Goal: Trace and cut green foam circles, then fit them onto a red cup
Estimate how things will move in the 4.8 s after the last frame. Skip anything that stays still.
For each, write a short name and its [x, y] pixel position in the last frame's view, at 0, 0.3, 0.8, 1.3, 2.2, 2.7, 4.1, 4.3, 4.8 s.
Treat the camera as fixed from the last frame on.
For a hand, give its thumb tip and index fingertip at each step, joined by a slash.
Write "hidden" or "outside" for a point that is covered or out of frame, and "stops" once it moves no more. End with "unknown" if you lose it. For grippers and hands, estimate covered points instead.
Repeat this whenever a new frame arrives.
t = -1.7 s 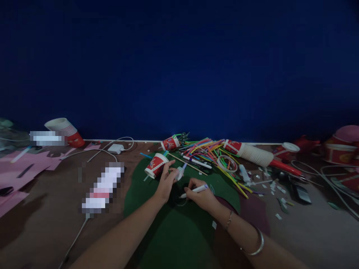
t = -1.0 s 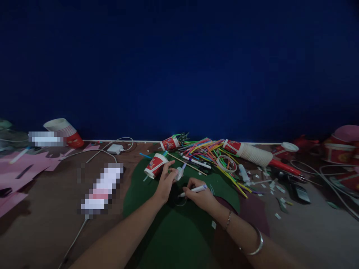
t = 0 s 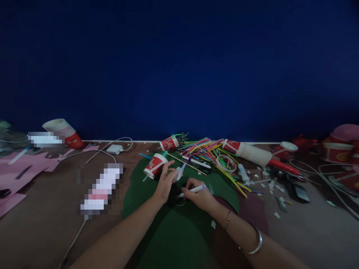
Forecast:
white marker pen: [192, 191] [192, 191] [191, 191] [196, 185] [196, 185] [196, 184] [195, 186] stops
right hand: [183, 190]/[187, 192] [182, 190]/[186, 192] [182, 190]/[186, 193] [187, 180]/[193, 185] [187, 181]/[192, 186] [188, 181]/[192, 185] [187, 183]/[192, 187] stops

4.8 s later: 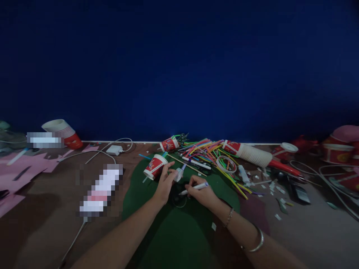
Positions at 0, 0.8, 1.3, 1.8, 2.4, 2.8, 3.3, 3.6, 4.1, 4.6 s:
right hand: [186, 186]/[190, 189] [184, 188]/[189, 190] [183, 189]/[188, 190] [182, 190]/[187, 191] [181, 192]/[186, 192] [188, 181]/[193, 186] [182, 192]/[186, 193] [182, 193]/[186, 194] [188, 180]/[191, 185] [189, 183]/[195, 188]

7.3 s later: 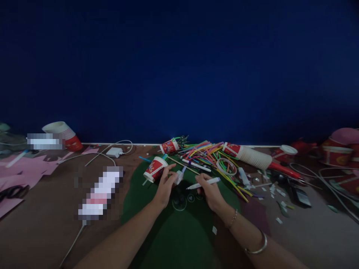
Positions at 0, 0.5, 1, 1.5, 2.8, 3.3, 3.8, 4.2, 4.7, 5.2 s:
white marker pen: [203, 184] [200, 189] [198, 191] [197, 192] [208, 180] [206, 181] [204, 183] [203, 184] [201, 189] [198, 195]
right hand: [196, 176]/[202, 186] [191, 184]/[197, 188] [188, 188]/[194, 193] [187, 189]/[193, 193] [204, 171]/[206, 181] unknown

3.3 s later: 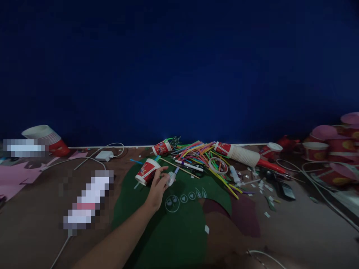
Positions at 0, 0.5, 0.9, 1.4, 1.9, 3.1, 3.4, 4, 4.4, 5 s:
white marker pen: [199, 182] [197, 183] [195, 184] [194, 190] [191, 196] stops

